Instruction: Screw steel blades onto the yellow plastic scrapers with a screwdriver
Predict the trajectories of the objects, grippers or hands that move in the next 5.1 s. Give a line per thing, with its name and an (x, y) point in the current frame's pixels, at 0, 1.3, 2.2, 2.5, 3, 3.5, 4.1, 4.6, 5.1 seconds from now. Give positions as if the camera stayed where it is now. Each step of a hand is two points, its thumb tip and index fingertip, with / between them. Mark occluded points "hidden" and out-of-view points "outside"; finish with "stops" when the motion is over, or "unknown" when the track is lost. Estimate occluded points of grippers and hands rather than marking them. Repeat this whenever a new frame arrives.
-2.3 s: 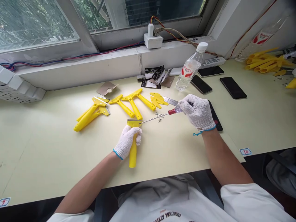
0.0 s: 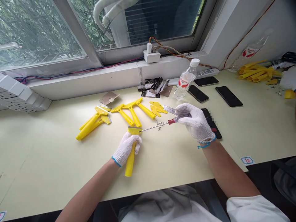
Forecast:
red-collared screwdriver: (168, 122) (167, 123) (168, 121) (167, 120) (167, 121) (166, 119) (166, 121) (170, 118) (177, 127)
right hand: (178, 118)/(176, 111) (176, 122)/(177, 121) (180, 111)/(177, 112) (178, 113)/(178, 112) (182, 108)/(178, 108) (176, 114)/(179, 109) (175, 118)/(175, 113) (181, 109)/(180, 109) (175, 108)/(177, 111)

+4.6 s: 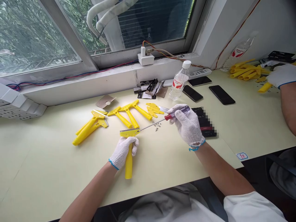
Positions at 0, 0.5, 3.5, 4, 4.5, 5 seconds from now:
red-collared screwdriver: (165, 118) (173, 128) (178, 131) stops
yellow plastic scraper: (129, 155) (129, 155) (134, 159) (134, 159) (134, 159) (134, 161)
steel scraper blade: (129, 130) (130, 130) (138, 134) stops
left hand: (136, 139)/(137, 145) (137, 140)/(138, 146) (142, 141)/(142, 149) (142, 141)/(142, 147) (142, 141)/(143, 148) (144, 145)/(144, 150)

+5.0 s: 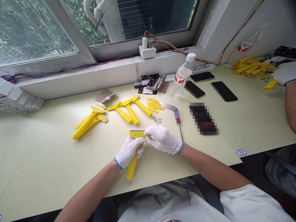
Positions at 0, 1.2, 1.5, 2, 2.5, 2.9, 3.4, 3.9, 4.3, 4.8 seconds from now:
yellow plastic scraper: (134, 156) (135, 158) (136, 159) (135, 157) (135, 157) (135, 156) (135, 156) (135, 156) (139, 152) (134, 133)
steel scraper blade: (137, 131) (140, 132) (141, 133) (145, 133) (146, 133) (146, 129) (169, 106) hidden hidden hidden
yellow plastic clamp plate: hidden hidden hidden hidden (143, 135) (145, 132) (146, 131) (146, 131) (157, 103) hidden
left hand: (144, 140)/(144, 145) (149, 143)/(145, 147) (149, 143)/(145, 147) (147, 143)/(146, 148) (146, 143)/(147, 147) (145, 142)/(146, 145) (144, 142)/(145, 146) (144, 142)/(145, 146) (142, 150)/(148, 136) (137, 132)/(133, 121)
right hand: (148, 136)/(144, 137) (147, 138)/(147, 139) (147, 138)/(147, 140) (164, 115)/(162, 115) (159, 118)/(158, 118) (156, 128)/(156, 130) (177, 105)/(174, 106) (151, 130)/(154, 136) (163, 104)/(167, 112) (139, 150)/(142, 145)

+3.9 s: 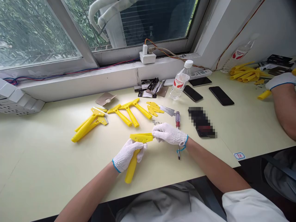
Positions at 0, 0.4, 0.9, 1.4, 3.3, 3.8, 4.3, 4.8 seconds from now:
red-collared screwdriver: (178, 128) (178, 128) (178, 128) (178, 128) (174, 116) (172, 117) (171, 118) (160, 124)
yellow plastic scraper: (135, 158) (139, 155) (134, 135) (145, 120) (138, 120) stops
yellow plastic clamp plate: (146, 134) (157, 107) hidden hidden hidden hidden hidden hidden
yellow plastic scraper: (88, 125) (88, 125) (88, 125) (92, 120) (137, 156) stops
left hand: (144, 145)/(145, 149) (142, 153)/(148, 139) (137, 135)/(133, 124) (98, 124)/(91, 117) (146, 142)/(149, 134) (146, 142)/(150, 137) (146, 142)/(150, 137) (145, 142)/(147, 139)
right hand: (151, 134)/(154, 139) (163, 107)/(167, 115) (139, 153)/(142, 148) (151, 128)/(150, 128) (185, 109)/(188, 103) (182, 110)/(185, 104) (180, 112)/(182, 107) (169, 116)/(168, 117)

